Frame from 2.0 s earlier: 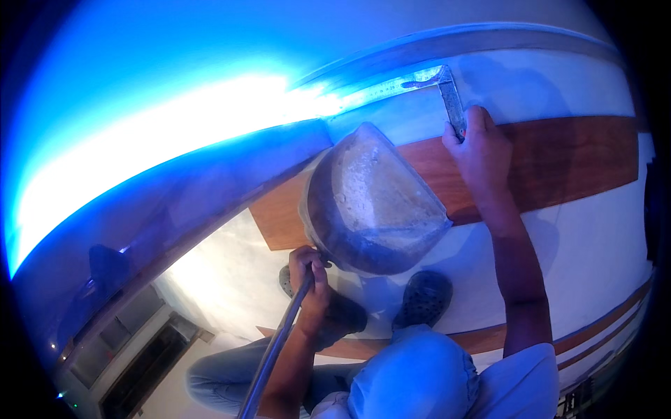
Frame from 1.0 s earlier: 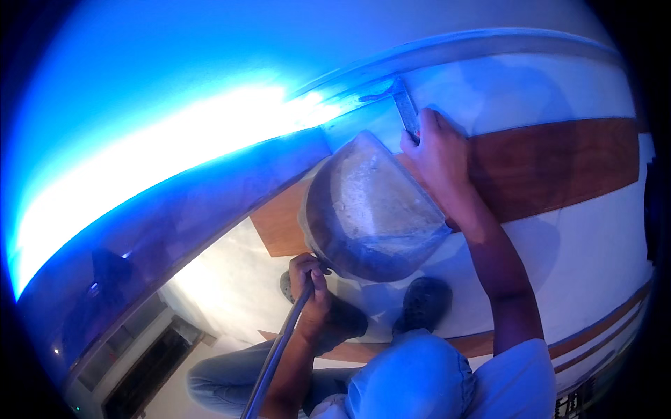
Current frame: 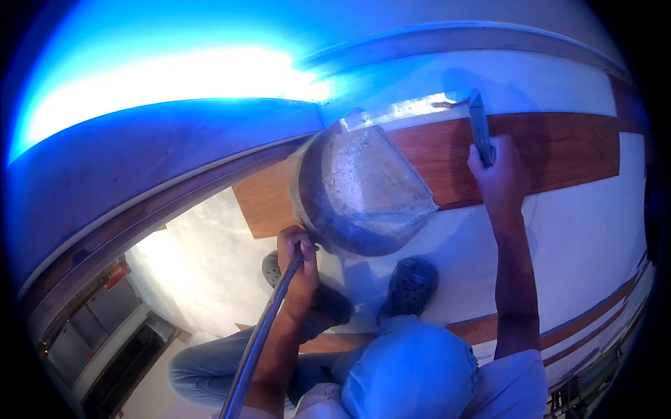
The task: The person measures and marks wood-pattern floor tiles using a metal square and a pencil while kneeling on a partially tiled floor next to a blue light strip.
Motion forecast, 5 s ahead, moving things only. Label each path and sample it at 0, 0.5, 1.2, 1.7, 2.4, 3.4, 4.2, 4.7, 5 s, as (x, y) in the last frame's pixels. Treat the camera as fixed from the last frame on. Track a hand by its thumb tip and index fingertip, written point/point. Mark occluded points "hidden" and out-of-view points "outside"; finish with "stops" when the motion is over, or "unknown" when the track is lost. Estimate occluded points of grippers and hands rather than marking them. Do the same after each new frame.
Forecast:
L-shaped metal square: (428, 105) (420, 90) (397, 75) (390, 67) (375, 75) (441, 93) (440, 100) (415, 92) (406, 103)
right hand: (472, 147)/(487, 148) (467, 127)/(484, 130) (436, 113)/(458, 113) (422, 112)/(439, 112) (407, 114)/(426, 113) (479, 137)/(494, 140) (471, 144)/(487, 149) (448, 138)/(465, 143) (440, 145)/(457, 150)

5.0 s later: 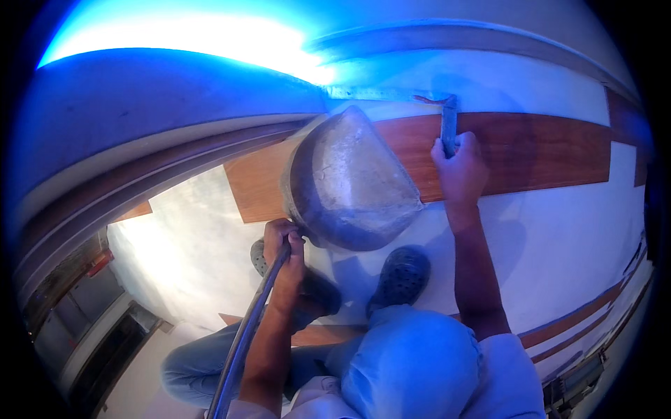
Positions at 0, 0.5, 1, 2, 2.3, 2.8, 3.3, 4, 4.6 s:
L-shaped metal square: (407, 96) (404, 100) (394, 83) (380, 46) (378, 40) (424, 58) (407, 46) (386, 27) (389, 46)
left hand: (293, 230)/(294, 231) (295, 232)/(294, 230) (292, 232)/(293, 232) (283, 240)/(284, 240) (283, 242)/(284, 240) (284, 240)/(286, 237) stops
right hand: (438, 141)/(455, 146) (432, 148)/(449, 153) (415, 130)/(434, 139) (403, 98)/(419, 100) (406, 93)/(425, 95) (450, 111)/(470, 115) (434, 99)/(452, 100) (419, 85)/(440, 86) (415, 99)/(435, 103)

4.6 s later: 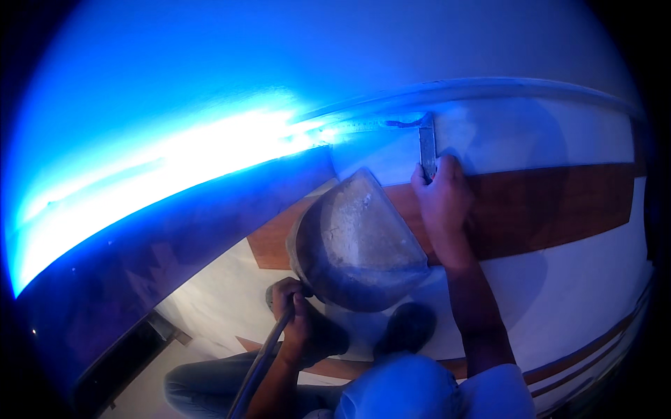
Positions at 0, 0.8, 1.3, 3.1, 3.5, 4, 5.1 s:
L-shaped metal square: (390, 124) (382, 129) (404, 140) (520, 290) (489, 264) (500, 278) (434, 169)
long-handled dustpan: (358, 243) (358, 244) (354, 242) (249, 281) (233, 294) (235, 279) (237, 288)
left hand: (300, 292)/(301, 288) (298, 290)/(299, 288) (299, 284)/(301, 282) (195, 303)/(198, 285) (216, 329)/(219, 318) (227, 310)/(234, 306) (339, 274)/(347, 254)
right hand: (418, 165)/(437, 170) (411, 160)/(424, 163) (427, 171)/(444, 175) (453, 198)/(457, 190) (506, 264)/(514, 249) (512, 288)/(520, 274) (459, 190)/(481, 180)

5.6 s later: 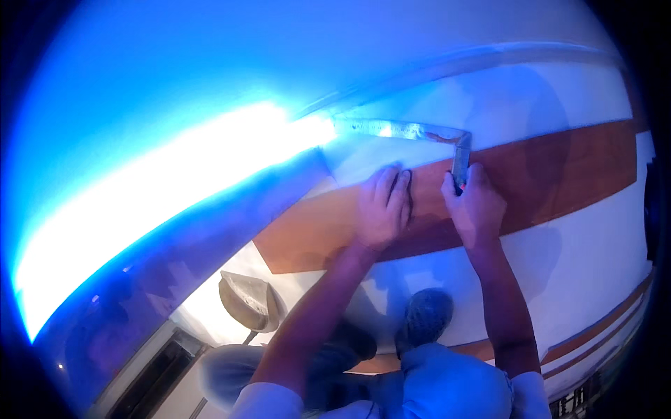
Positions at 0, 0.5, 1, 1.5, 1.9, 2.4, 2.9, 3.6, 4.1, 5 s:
L-shaped metal square: (419, 132) (383, 117) (362, 118) (351, 118) (358, 124) (357, 123) (372, 122) (413, 212) (370, 230) (361, 224)
red pencil: (461, 189) (440, 162) (424, 149) (415, 148) (422, 154) (422, 152) (439, 145) hidden hidden hidden
left hand: (403, 195)/(405, 171) (398, 192)/(393, 159) (398, 192)/(393, 161) (400, 192)/(395, 163) (403, 195)/(400, 167) (404, 193)/(400, 167) (403, 188)/(400, 163) (405, 245)/(404, 229) (357, 229)/(343, 211) (356, 227)/(342, 207)
right hand: (446, 177)/(468, 181) (426, 153)/(444, 153) (413, 142)/(429, 137) (405, 142)/(420, 136) (410, 147)/(426, 140) (409, 146)/(425, 141) (424, 142)/(441, 136) (464, 221)/(481, 224) (439, 208)/(456, 206) (431, 205)/(449, 206)

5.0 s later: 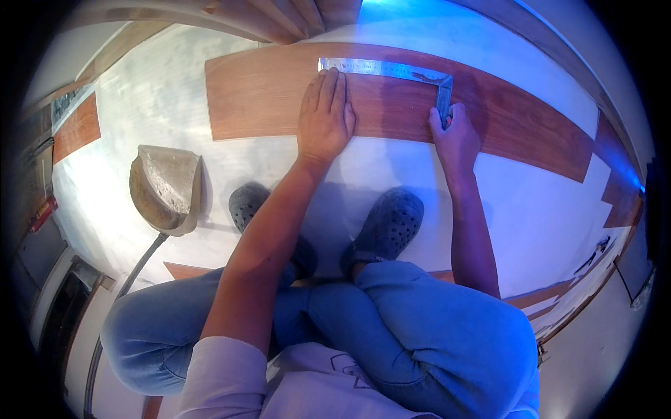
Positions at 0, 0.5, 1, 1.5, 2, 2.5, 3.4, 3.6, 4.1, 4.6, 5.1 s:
L-shaped metal square: (401, 71) (397, 73) (398, 74) (399, 75) (403, 74) (389, 71) (366, 77) (345, 83) (346, 78) (352, 80) (353, 79)
red pencil: hidden (462, 124) (319, 74) (313, 78) (320, 69) hidden hidden hidden hidden hidden hidden
left hand: (348, 104)/(343, 76) (347, 107)/(343, 75) (349, 108)/(334, 80) (352, 107)/(340, 82) (353, 107)/(343, 85) (343, 108)/(339, 77) (359, 82)/(354, 71) (346, 79)/(340, 74) (344, 75)/(342, 72) (348, 77)/(344, 75) (350, 77)/(346, 75)
right hand: (433, 111)/(448, 120) (446, 105)/(448, 108) (311, 95)/(312, 81) (310, 94)/(316, 82) (311, 90)/(321, 82) (410, 83)/(418, 71) (357, 96)/(361, 97) (355, 94)/(354, 103) (355, 14)/(349, 10) (349, 11)/(344, 11) (350, 12)/(343, 9)

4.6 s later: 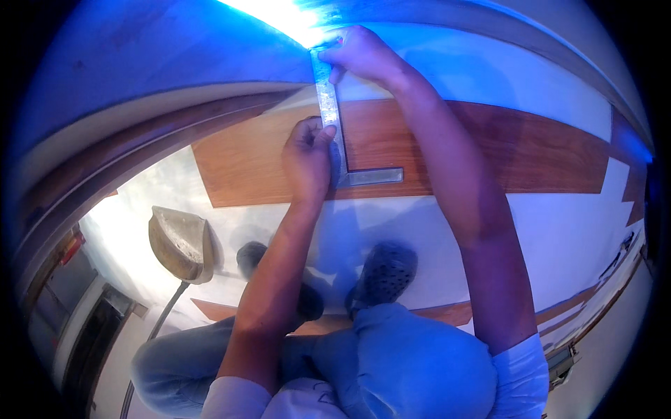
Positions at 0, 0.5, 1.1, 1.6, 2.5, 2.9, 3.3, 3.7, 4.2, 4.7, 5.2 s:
L-shaped metal square: (333, 132) (334, 131) (355, 187) (335, 180) (332, 166) (330, 163) (330, 161) (329, 161) (328, 160) (329, 168) (293, 163)
red pencil: hidden hidden hidden hidden (396, 152) (380, 139) (366, 129) (352, 112) (344, 110) (366, 122) (354, 132)
left hand: (330, 129)/(326, 127) (331, 129)/(328, 127) (356, 192)/(354, 188) (342, 188)/(322, 173) (340, 180)/(318, 164) (340, 178)/(318, 162) (340, 178)/(317, 161) (340, 178)/(318, 162) (339, 179)/(317, 163) (339, 187)/(315, 164) (301, 171)/(310, 145)
right hand: (318, 56)/(314, 55) (318, 57)/(313, 53) (352, 137)/(356, 124) (328, 133)/(336, 117) (397, 111)/(372, 114) (401, 105)/(372, 128) (354, 122)/(352, 123) (338, 111)/(341, 107) (331, 113)/(333, 107) (348, 123)/(347, 116) (351, 163)/(345, 142)

